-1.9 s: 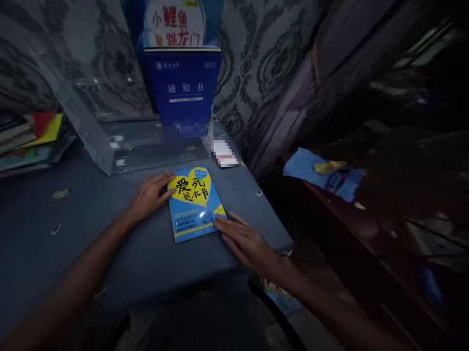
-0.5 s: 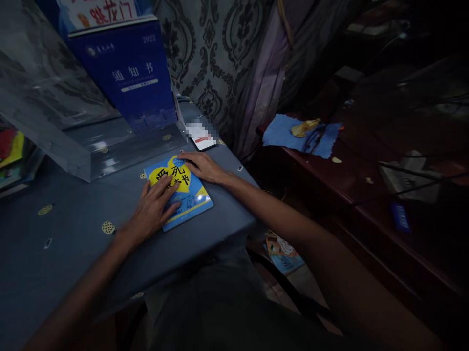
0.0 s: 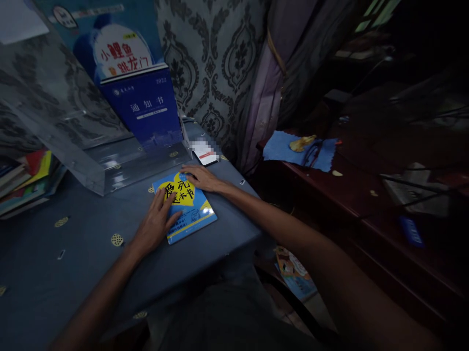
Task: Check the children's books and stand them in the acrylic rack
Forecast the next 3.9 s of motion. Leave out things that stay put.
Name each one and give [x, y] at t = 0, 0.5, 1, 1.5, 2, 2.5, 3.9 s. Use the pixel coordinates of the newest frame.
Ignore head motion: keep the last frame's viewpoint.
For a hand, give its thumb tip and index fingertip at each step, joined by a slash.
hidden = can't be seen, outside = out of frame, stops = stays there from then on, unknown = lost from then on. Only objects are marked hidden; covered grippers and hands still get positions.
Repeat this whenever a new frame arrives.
blue book with yellow heart: [184, 205] [164, 215] [159, 212] [159, 212] [159, 212] [153, 211] [154, 212]
left hand: [179, 212]/[175, 193] [165, 209]/[163, 202] [186, 205]/[179, 204] [181, 202]/[178, 205] [186, 207]/[180, 204] [160, 250]/[162, 218] [143, 218]/[142, 203]
right hand: [186, 176]/[177, 171] [190, 180]/[182, 177] [193, 176]/[184, 174] [194, 170]/[186, 168] [191, 184]/[183, 182] [180, 188]/[171, 182] [164, 245]/[162, 202]

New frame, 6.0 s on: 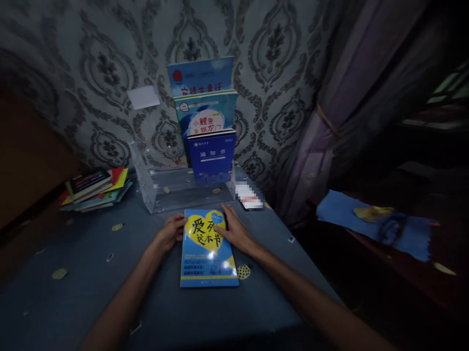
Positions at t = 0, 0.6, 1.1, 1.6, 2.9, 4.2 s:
blue book with yellow heart: [207, 246] [207, 215] [208, 248] [197, 254] [196, 247] [189, 247]
left hand: [192, 219]/[187, 219] [184, 201]/[185, 194] [179, 268]/[190, 265] [196, 261]/[200, 256] [210, 272]/[208, 256] [183, 289]/[187, 272]
right hand: [214, 227]/[218, 204] [221, 209]/[218, 200] [234, 268]/[223, 264] [201, 293]/[204, 291] [233, 246]/[226, 246] [212, 262]/[202, 254]

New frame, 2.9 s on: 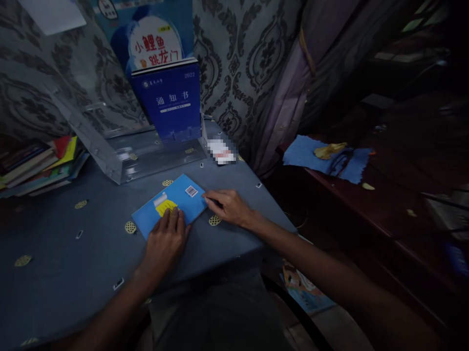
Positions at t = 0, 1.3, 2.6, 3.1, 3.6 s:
blue book with yellow heart: [170, 207] [162, 209] [171, 213] [176, 203] [174, 188]
left hand: [186, 225]/[184, 213] [161, 244]/[164, 230] [144, 226]/[149, 206] [157, 213]/[162, 195] [168, 189]/[171, 177]
right hand: [205, 199]/[200, 201] [187, 217]/[177, 211] [192, 258]/[173, 234] [204, 230]/[178, 220] [196, 190]/[188, 165]

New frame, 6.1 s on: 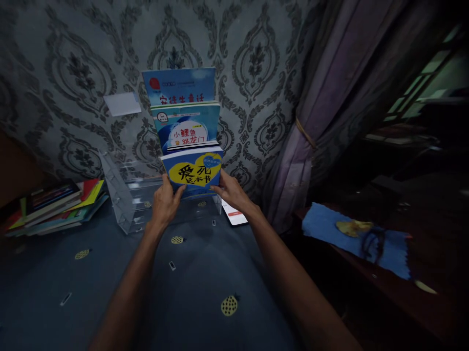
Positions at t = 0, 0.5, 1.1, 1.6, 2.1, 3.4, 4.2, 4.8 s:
blue book with yellow heart: [194, 174] [196, 169] [196, 151] [251, 125] [310, 108] [192, 153] [198, 161] [197, 172]
left hand: [183, 185]/[174, 177] [182, 177]/[174, 170] [182, 163]/[171, 153] [166, 172]/[159, 164] [180, 185]/[174, 185] [178, 173]/[171, 175] [181, 177]/[176, 180] [180, 184]/[175, 183]

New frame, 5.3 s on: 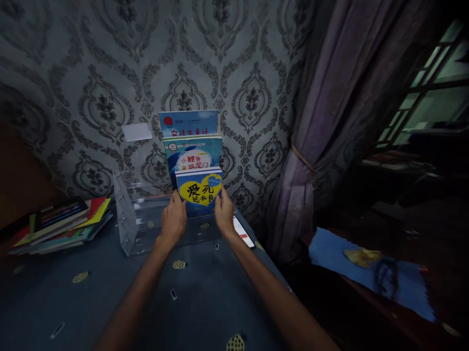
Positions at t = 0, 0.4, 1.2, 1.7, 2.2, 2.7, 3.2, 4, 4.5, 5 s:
left hand: [183, 201]/[180, 192] [182, 201]/[181, 197] [155, 265]/[163, 251] [135, 278]/[140, 272] [132, 279]/[137, 275] [126, 280]/[132, 274] [119, 274]/[124, 272] [74, 216]/[63, 208] [70, 219]/[61, 222] [48, 240]/[59, 233]
right hand: [216, 196]/[216, 183] [216, 196]/[217, 182] [216, 304]/[207, 314] unknown

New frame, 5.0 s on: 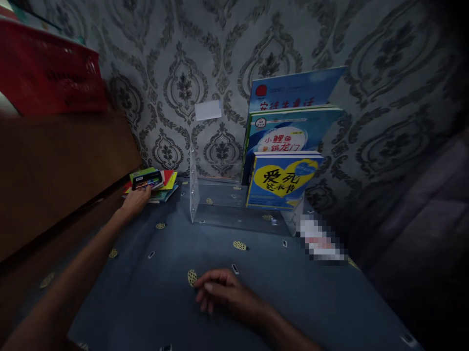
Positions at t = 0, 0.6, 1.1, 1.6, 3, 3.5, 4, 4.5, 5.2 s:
black book with colorful pictures: [148, 182] [167, 255] [180, 273] [231, 300] [261, 292] [261, 292] [264, 292] [263, 296] [284, 319]
left hand: [144, 195]/[149, 192] [149, 294]/[166, 283] [173, 259]/[170, 242] [214, 287]/[220, 257] [249, 281]/[247, 255] outside/[295, 349] outside outside/[298, 345] [236, 308]/[239, 295]
right hand: [202, 285]/[194, 288] [205, 282]/[195, 284] [200, 293]/[190, 298] [201, 297]/[202, 264] [270, 281]/[265, 263] [271, 281]/[264, 262] [290, 337]/[275, 297] outside/[278, 331] [260, 346]/[248, 320]

